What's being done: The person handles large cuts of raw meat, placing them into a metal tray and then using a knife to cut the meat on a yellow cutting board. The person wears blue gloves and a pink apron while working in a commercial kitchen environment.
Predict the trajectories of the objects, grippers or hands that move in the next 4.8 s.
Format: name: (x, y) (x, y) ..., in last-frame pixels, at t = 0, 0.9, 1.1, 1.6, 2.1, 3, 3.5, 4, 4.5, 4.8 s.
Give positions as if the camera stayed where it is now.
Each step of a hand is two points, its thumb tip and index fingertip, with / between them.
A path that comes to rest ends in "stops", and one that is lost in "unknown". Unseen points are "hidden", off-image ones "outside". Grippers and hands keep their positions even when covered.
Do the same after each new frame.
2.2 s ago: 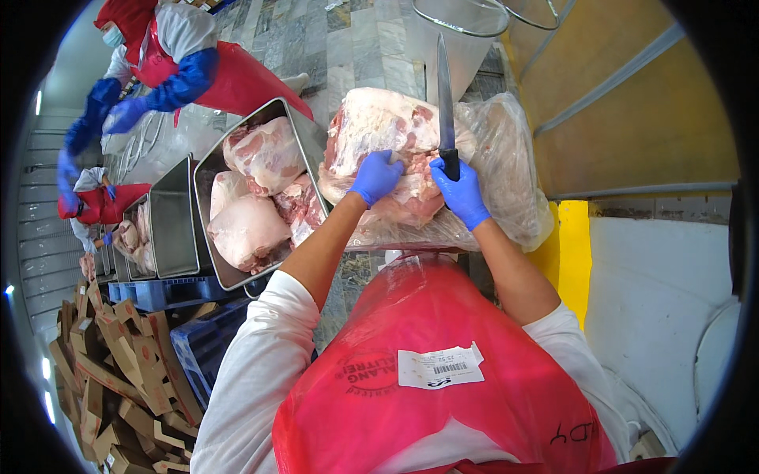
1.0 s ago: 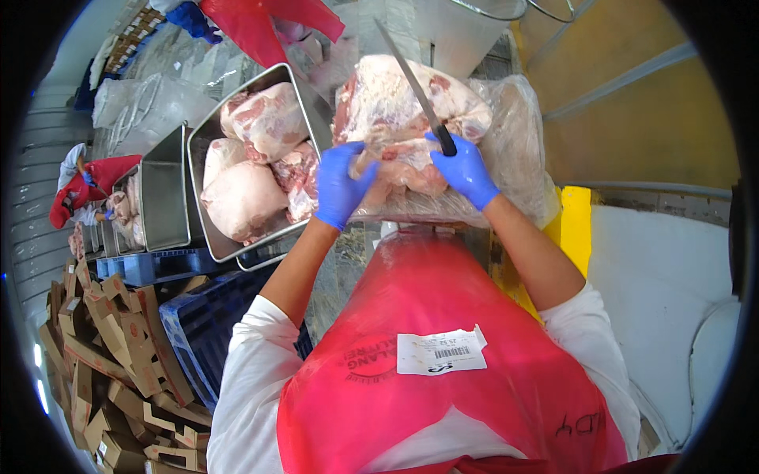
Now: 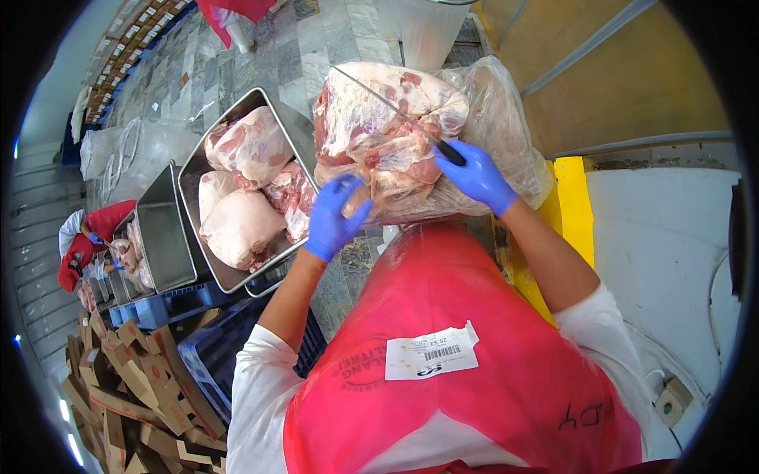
long knife with black handle: (403, 116) (450, 187) (447, 173) (472, 196) (438, 197) (482, 230) (490, 234) (486, 217) (467, 187) (465, 176)
large raw pork leg: (387, 128) (398, 123) (398, 127) (398, 128) (387, 132) (387, 129) (390, 133) (389, 134) (396, 137) (399, 136)
left hand: (368, 204)/(359, 179) (350, 98)/(340, 108) (353, 106)/(343, 119) (348, 108)/(341, 123) (333, 114)/(330, 130) (333, 162)/(334, 154) (413, 156)/(440, 137) (448, 141)/(464, 105) (367, 92)/(342, 86) (369, 96)/(347, 89)
right hand: (439, 159)/(438, 147) (493, 230)/(503, 209) (492, 209)/(500, 188) (500, 234)/(509, 207) (450, 232)/(462, 218) (487, 279)/(501, 270) (493, 288)/(510, 275) (506, 271)/(521, 246) (503, 232)/(520, 222) (497, 215)/(514, 205)

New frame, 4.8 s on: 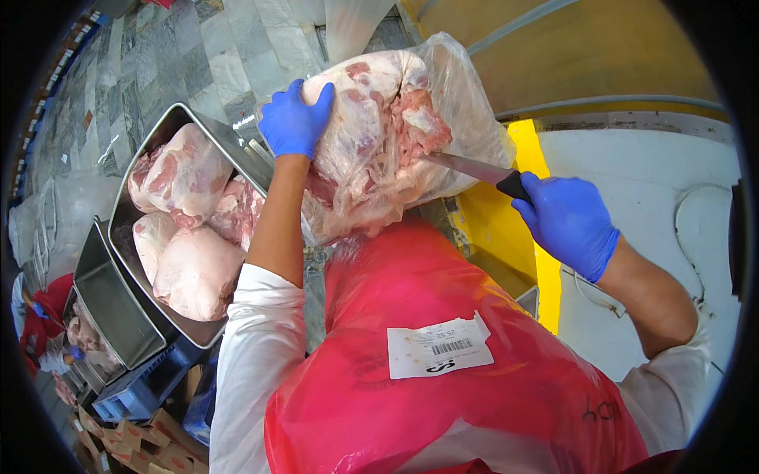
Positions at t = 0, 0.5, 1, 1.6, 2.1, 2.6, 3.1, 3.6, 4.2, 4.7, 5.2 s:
long knife with black handle: (479, 171) (448, 195) (449, 199) (460, 163) (433, 143) (410, 131) (417, 132) (440, 132) (484, 132) (457, 91) (459, 97)
large raw pork leg: (370, 130) (365, 126) (360, 132) (369, 134) (370, 116) (366, 110) (369, 113) (368, 113) (370, 113) (372, 111) (379, 116)
left hand: (332, 89)/(298, 83) (328, 86)/(291, 82) (317, 100)/(280, 99) (322, 108)/(285, 112) (327, 114)/(292, 108) (316, 114)/(281, 106) (378, 83)/(367, 81) (372, 91)/(365, 91) (377, 92)/(371, 91) (339, 51)/(306, 55) (344, 56)/(308, 54)
right hand: (522, 206)/(533, 194) (464, 234)/(478, 230) (466, 251)/(473, 241) (500, 210)/(508, 198) (449, 192)/(461, 181) (427, 174)/(431, 169) (435, 175)/(433, 183) (472, 177)/(468, 172) (513, 175)/(509, 152) (504, 108)/(499, 104) (513, 136)/(496, 109)

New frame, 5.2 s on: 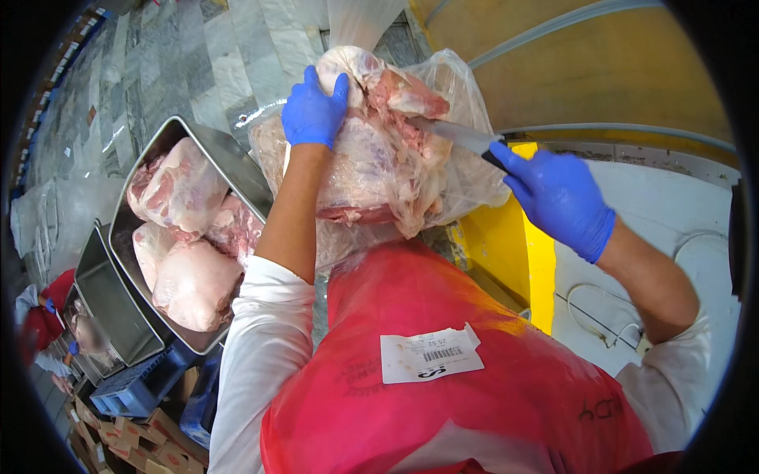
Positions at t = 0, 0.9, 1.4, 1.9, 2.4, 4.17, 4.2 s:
long knife with black handle: (463, 136) (424, 166) (485, 178) (469, 172) (459, 172) (459, 188) (465, 189)
large raw pork leg: (379, 142) (370, 138) (372, 139) (377, 136) (377, 141) (359, 138) (360, 138)
left hand: (345, 77)/(308, 71) (379, 143)/(358, 126) (335, 103)/(306, 91) (348, 64)/(313, 60) (344, 67)/(315, 57) (369, 118)/(359, 115) (367, 118)/(358, 114)
right hand: (516, 183)/(501, 152) (440, 215)/(447, 190) (517, 221)/(514, 197) (515, 228)/(502, 187) (490, 226)/(487, 192) (482, 234)/(485, 207) (486, 231)/(488, 203)

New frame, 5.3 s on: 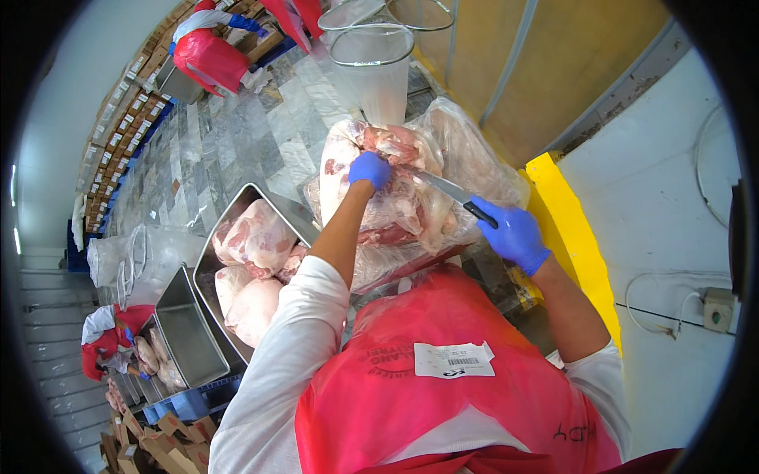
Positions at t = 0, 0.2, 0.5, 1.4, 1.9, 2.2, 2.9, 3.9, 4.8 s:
long knife with black handle: (452, 191) (445, 184) (448, 193) (421, 178) (450, 198) (448, 198) (461, 198) (422, 210) (395, 172)
large raw pork leg: (379, 185) (380, 185) (384, 183) (378, 183) (381, 182) (380, 183) (385, 187) (400, 203) (397, 200)
left hand: (386, 160)/(376, 164) (381, 167)/(377, 173) (381, 169)/(379, 177) (384, 179)/(379, 184) (398, 177)/(389, 164) (381, 165)/(375, 150) (382, 157)/(368, 119) (373, 166)/(356, 166) (368, 165)/(354, 169)
right hand: (483, 221)/(477, 198) (475, 212)/(469, 194) (472, 221)/(467, 200) (455, 204)/(449, 193) (480, 220)/(471, 213) (476, 221)/(470, 211) (481, 210)/(475, 202) (466, 241)/(460, 217) (430, 162)/(429, 157)

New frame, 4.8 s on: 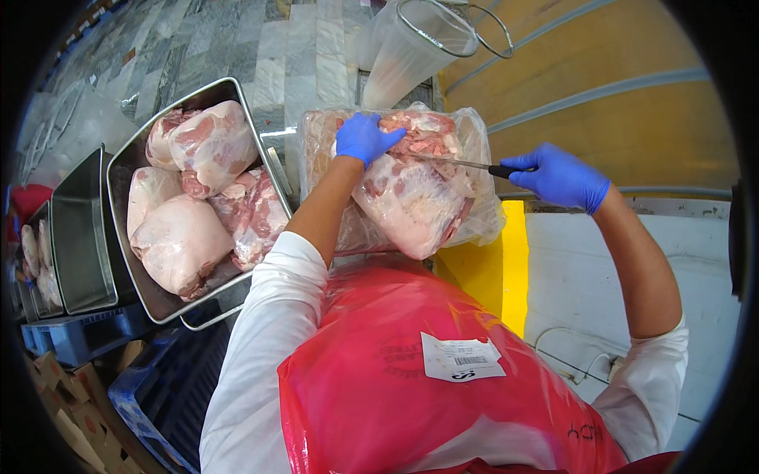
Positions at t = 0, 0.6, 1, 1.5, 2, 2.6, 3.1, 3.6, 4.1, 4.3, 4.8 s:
long knife with black handle: (467, 164) (468, 165) (461, 171) (453, 202) (474, 193) (464, 176) (440, 200) (467, 194) (455, 176) (449, 198) (422, 201)
left hand: (405, 131)/(377, 125) (406, 133)/(379, 128) (403, 136)/(377, 129) (389, 135)/(368, 126) (392, 134)/(369, 126) (391, 136)/(368, 127) (383, 131)/(363, 123) (389, 133)/(368, 126) (387, 133)/(367, 130) (383, 133)/(361, 131) (377, 130)/(353, 131)
right hand: (517, 180)/(504, 171) (517, 177)/(508, 168) (503, 192)/(502, 190) (481, 247)/(481, 218) (505, 232)/(500, 209) (501, 202)/(489, 184) (451, 242)/(454, 218) (500, 230)/(494, 208) (489, 199)/(483, 187) (471, 237)/(470, 211) (431, 248)/(436, 224)

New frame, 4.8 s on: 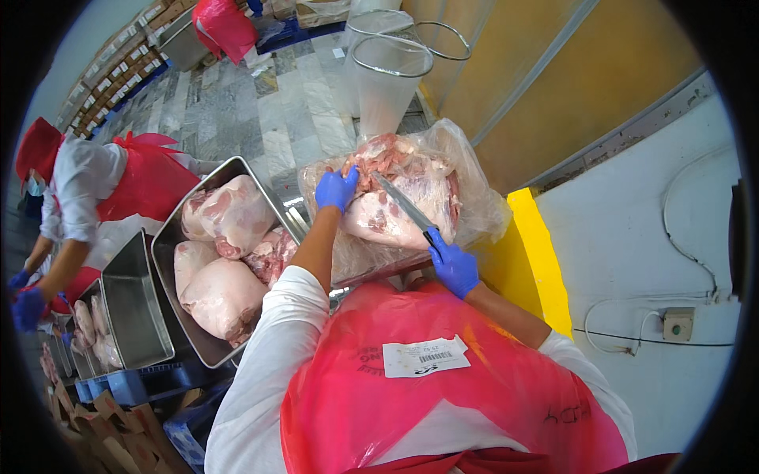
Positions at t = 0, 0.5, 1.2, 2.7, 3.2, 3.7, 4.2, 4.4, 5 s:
long knife with black handle: (412, 212) (448, 234) (472, 187) (450, 150) (421, 149) (444, 188) (423, 192) (447, 191) (416, 170)
left hand: (355, 166)/(340, 173) (385, 175)/(384, 166) (381, 156)/(377, 159) (358, 159)/(339, 159) (357, 161)/(344, 163) (360, 162)/(349, 164) (344, 163)/(334, 166) (344, 163)/(334, 166) (349, 164)/(342, 168)
right hand: (433, 252)/(431, 229) (472, 272)/(473, 251) (494, 214)/(490, 200) (484, 148)/(474, 144) (458, 138)/(458, 140) (478, 217)/(466, 193) (456, 225)/(449, 204) (487, 215)/(476, 197) (454, 178)/(439, 171)

